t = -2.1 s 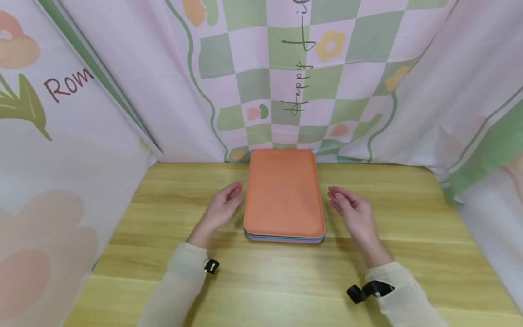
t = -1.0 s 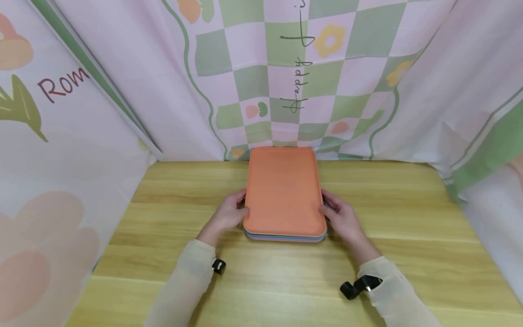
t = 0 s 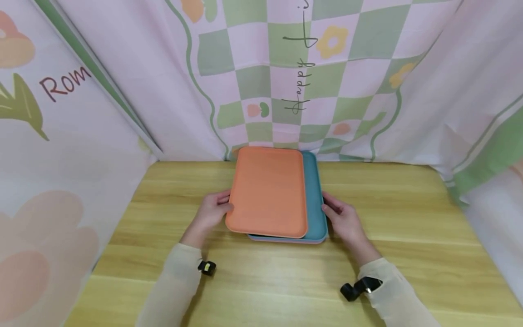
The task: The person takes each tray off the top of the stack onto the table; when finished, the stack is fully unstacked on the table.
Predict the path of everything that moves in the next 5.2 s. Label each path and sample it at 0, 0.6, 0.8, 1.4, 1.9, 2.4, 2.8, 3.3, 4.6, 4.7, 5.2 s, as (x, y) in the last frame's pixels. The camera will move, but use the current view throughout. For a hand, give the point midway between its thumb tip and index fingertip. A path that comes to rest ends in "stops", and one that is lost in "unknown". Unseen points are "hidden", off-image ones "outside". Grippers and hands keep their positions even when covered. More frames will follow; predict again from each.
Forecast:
orange plastic tray: (268, 190) (254, 189) (249, 189) (233, 187) (218, 190) (200, 191) (194, 192) (186, 195) stops
left hand: (244, 198) (230, 197) (226, 197) (208, 198) (193, 200) (177, 203) (171, 204) (164, 206) stops

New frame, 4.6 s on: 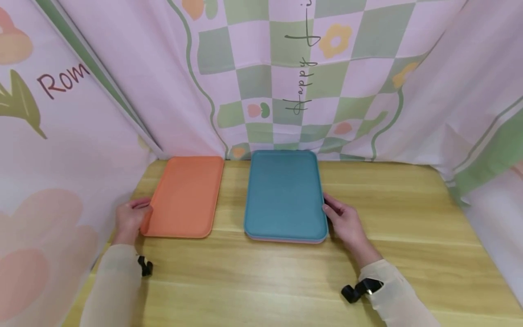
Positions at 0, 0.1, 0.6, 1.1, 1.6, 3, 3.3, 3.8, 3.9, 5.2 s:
left hand: (162, 204) (162, 204) (163, 204) (161, 192) (184, 189) (250, 193) (258, 195) (259, 199) (259, 199) (250, 202)

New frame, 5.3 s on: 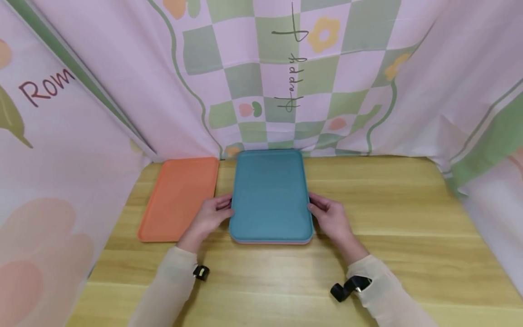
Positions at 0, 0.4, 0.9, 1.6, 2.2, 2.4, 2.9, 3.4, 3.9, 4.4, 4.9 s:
teal plastic tray: (270, 193) (262, 195) (254, 195) (247, 195) (246, 195) (246, 195) (243, 195) (243, 194) (255, 192) (269, 191) (280, 192)
orange plastic tray: (270, 243) (262, 244) (254, 245) (246, 245) (245, 244) (245, 244) hidden hidden hidden hidden hidden
left hand: (244, 203) (236, 203) (228, 203) (221, 203) stops
right hand: (319, 198) (310, 199) (302, 199) (294, 199) (293, 198) (292, 199) (290, 199) (289, 201) (303, 196) (318, 194) (330, 196)

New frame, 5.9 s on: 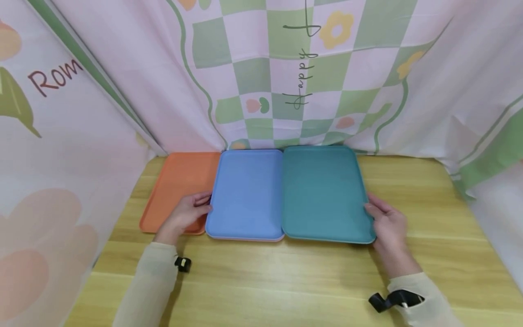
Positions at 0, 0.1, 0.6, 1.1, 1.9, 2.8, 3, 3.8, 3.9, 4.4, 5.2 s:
right hand: (376, 198) (378, 198) (382, 198) (378, 199) (376, 196) (344, 196) (330, 197) (300, 196) (299, 195) (295, 196) (295, 199)

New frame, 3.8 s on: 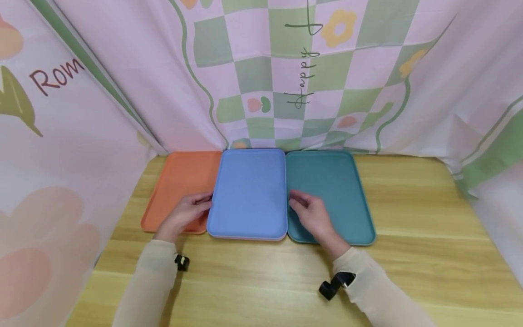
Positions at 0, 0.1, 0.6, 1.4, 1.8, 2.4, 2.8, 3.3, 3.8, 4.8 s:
blue plastic tray: (250, 192) (250, 192) (250, 192) (249, 192) (251, 192) (263, 190) (273, 190) (282, 189) (301, 189) (337, 188)
right hand: (301, 195) (300, 195) (296, 195) (296, 199) (297, 198) (309, 195) (320, 196) (332, 195) (352, 195) (391, 195)

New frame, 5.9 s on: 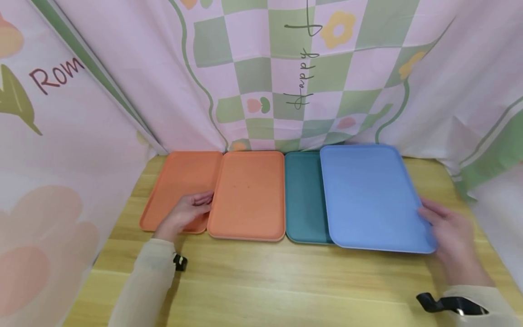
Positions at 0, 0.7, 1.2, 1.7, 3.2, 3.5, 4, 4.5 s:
blue plastic tray: (372, 195) (395, 196) (411, 198) hidden (411, 202) stops
right hand: (425, 201) (455, 201) (474, 203) unknown

